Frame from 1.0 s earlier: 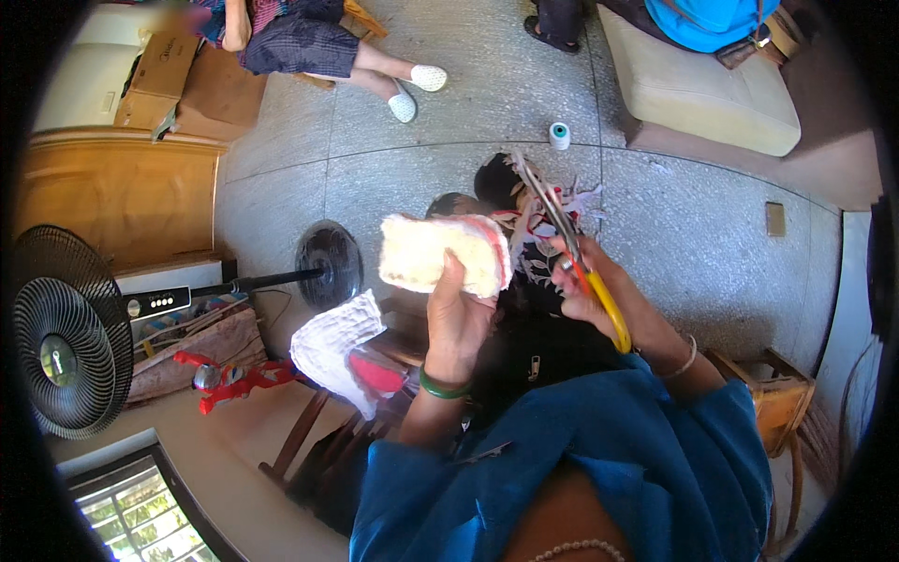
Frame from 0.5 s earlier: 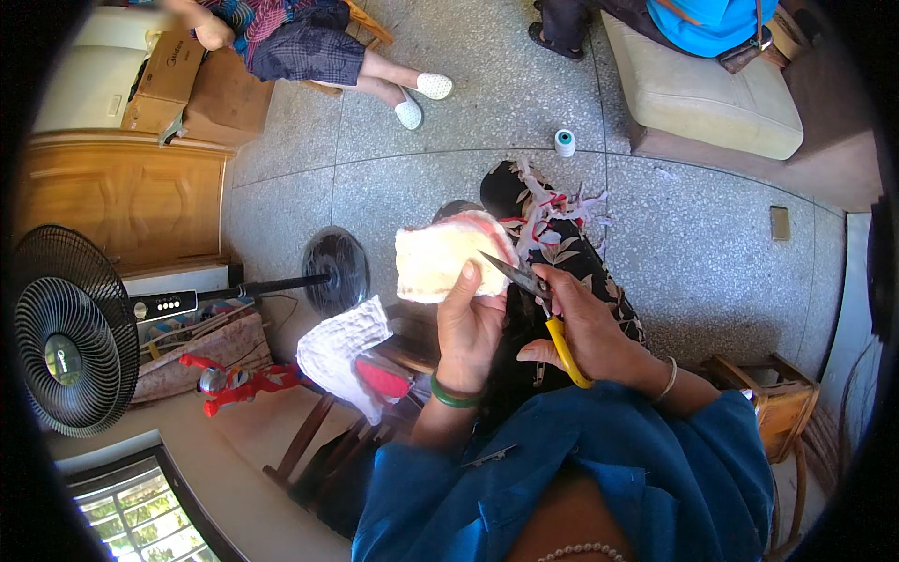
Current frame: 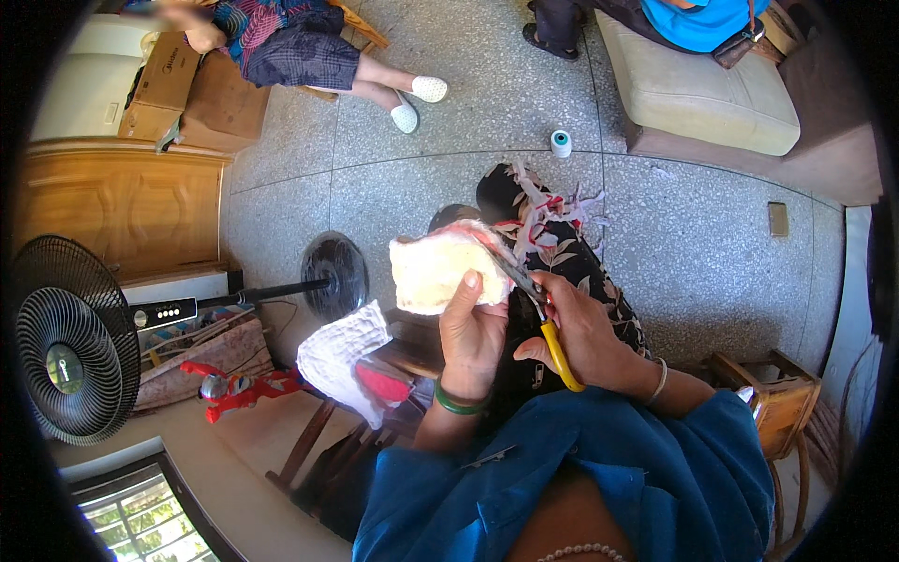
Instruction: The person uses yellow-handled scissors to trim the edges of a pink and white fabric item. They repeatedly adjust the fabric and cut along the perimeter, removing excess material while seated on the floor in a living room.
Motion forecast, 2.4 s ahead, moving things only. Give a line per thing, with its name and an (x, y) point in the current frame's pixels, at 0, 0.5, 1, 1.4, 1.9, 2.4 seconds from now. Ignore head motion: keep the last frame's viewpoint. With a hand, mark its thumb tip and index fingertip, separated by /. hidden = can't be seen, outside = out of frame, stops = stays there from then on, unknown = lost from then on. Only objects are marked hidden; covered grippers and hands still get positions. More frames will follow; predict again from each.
pink and white fleece-lined fabric piece: (447, 268) (440, 274) (445, 283) (431, 288) (423, 292) (435, 292)
yellow-handled scissors: (541, 306) (547, 310) (553, 312) (562, 311) (582, 323) (571, 323)
left hand: (474, 276)/(457, 242) (472, 282)/(452, 246) (490, 302)/(476, 257) (491, 307)/(483, 261) (490, 327)/(482, 286) (496, 337)/(479, 283)
right hand: (515, 360)/(538, 280) (526, 353)/(544, 288) (537, 374)/(549, 277) (549, 372)/(563, 295) (580, 383)/(584, 301) (569, 387)/(577, 290)

